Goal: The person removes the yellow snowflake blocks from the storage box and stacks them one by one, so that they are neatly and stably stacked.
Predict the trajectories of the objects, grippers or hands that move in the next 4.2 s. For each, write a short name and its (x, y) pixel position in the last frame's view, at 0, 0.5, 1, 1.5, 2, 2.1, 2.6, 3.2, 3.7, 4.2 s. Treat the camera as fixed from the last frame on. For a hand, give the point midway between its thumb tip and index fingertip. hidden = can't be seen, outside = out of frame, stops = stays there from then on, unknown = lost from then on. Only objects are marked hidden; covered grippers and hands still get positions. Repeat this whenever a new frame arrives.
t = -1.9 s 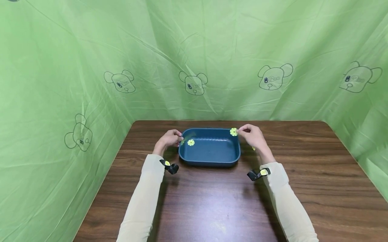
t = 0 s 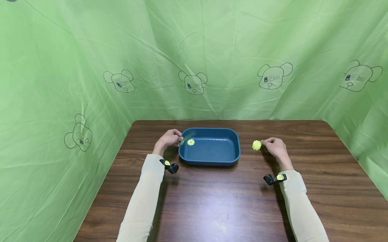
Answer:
yellow snowflake block: (191, 142) (191, 142) (191, 142) (191, 142) (191, 142) (191, 142) (191, 142) (191, 142) (190, 145) (193, 149)
right hand: (264, 143) (263, 134) (248, 130) (228, 130) (209, 133) (207, 134) (198, 138) (192, 140) (190, 145) (194, 149)

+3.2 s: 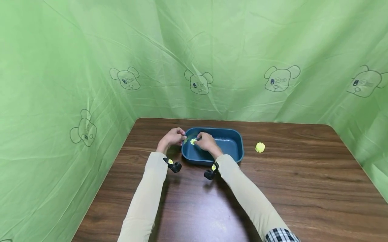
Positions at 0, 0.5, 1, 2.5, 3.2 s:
yellow snowflake block: (193, 142) (194, 144) (197, 149) (217, 137) (236, 134)
right hand: (195, 140) (193, 145) (197, 149) (219, 135) (239, 133)

